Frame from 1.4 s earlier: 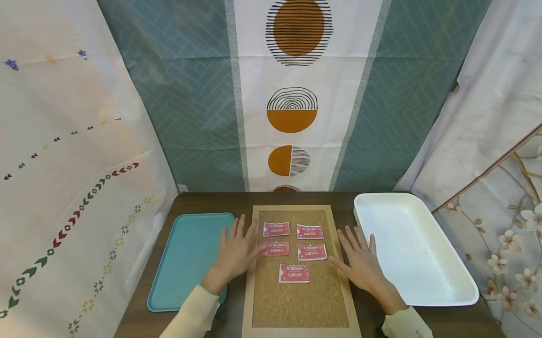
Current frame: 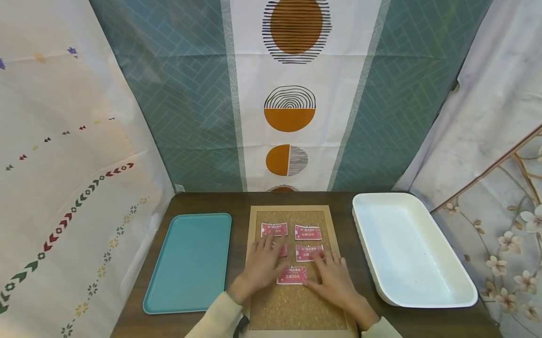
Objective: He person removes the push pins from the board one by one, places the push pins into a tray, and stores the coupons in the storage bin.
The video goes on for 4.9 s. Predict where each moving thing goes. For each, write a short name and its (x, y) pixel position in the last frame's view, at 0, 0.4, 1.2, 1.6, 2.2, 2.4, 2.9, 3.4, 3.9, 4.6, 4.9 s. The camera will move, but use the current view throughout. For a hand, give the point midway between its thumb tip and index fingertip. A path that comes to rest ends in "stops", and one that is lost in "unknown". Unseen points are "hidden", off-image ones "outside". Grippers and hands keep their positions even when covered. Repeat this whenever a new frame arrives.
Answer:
left hand: (285, 253) (287, 263) (290, 269) stops

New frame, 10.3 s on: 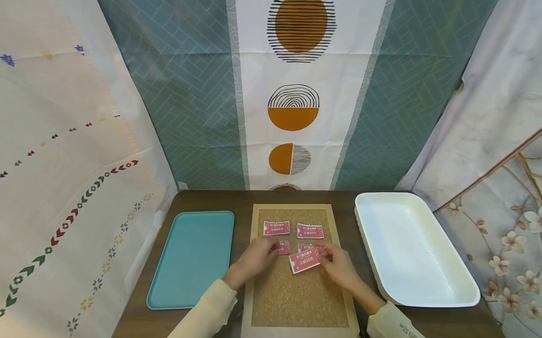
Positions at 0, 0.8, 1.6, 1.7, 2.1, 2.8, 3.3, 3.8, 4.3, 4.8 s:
pink coupon: (305, 260) (312, 247) (336, 239) (338, 238) (347, 238) (375, 233) (386, 241) (388, 252) (391, 255) (394, 256)
left hand: (277, 251) (257, 242) (223, 240) (220, 240) (211, 244) (207, 249) (206, 251) (206, 253) (206, 253) (220, 236)
right hand: (313, 252) (324, 240) (346, 234) (349, 233) (359, 233) (389, 230) (399, 238) (403, 250) (403, 253) (394, 243)

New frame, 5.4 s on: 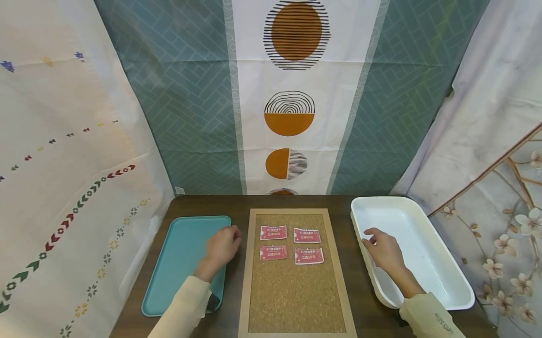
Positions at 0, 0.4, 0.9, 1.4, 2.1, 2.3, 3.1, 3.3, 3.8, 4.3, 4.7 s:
left hand: (237, 239) (248, 237) (265, 239) (279, 240) (297, 244) (300, 245) (304, 253) (305, 251) stops
right hand: (362, 237) (354, 236) (338, 240) (326, 248) (321, 250) (320, 251) stops

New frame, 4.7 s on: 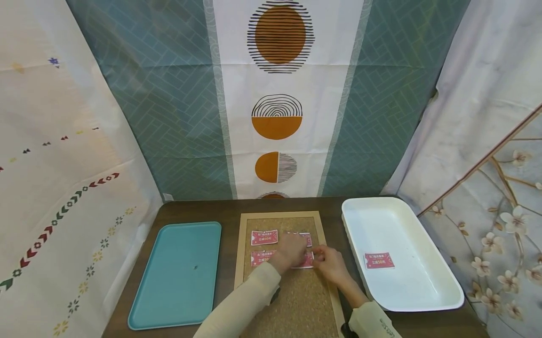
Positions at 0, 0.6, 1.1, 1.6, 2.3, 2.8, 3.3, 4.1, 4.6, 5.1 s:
pink coupon: (306, 261) (306, 261) (306, 261) (305, 260) (302, 260) (298, 258) (297, 253) (312, 250) (323, 248) (333, 248)
left hand: (299, 255) (299, 254) (297, 256) (297, 256) (297, 251) (285, 243) (274, 239) (251, 241) (240, 243) (230, 244)
right hand: (309, 258) (310, 258) (310, 258) (310, 258) (310, 257) (309, 254) (309, 247) (325, 244) (335, 243) (346, 242)

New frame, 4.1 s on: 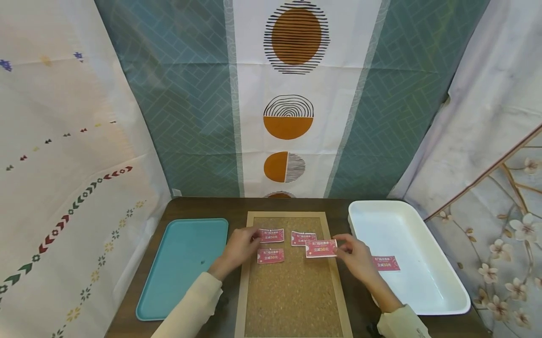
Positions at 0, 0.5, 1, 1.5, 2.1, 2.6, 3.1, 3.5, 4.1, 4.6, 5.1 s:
pink coupon: (321, 249) (332, 248) (342, 248) (351, 246) (360, 245) (369, 244) (379, 244) (382, 252) (384, 258) (384, 261) (383, 264)
left hand: (259, 238) (247, 241) (237, 241) (229, 241) (217, 244) (205, 248) (200, 254) (199, 256) (199, 257) (199, 257) (201, 246)
right hand: (332, 245) (343, 243) (353, 243) (363, 243) (373, 242) (381, 242) (391, 243) (394, 249) (397, 257) (396, 260) (390, 248)

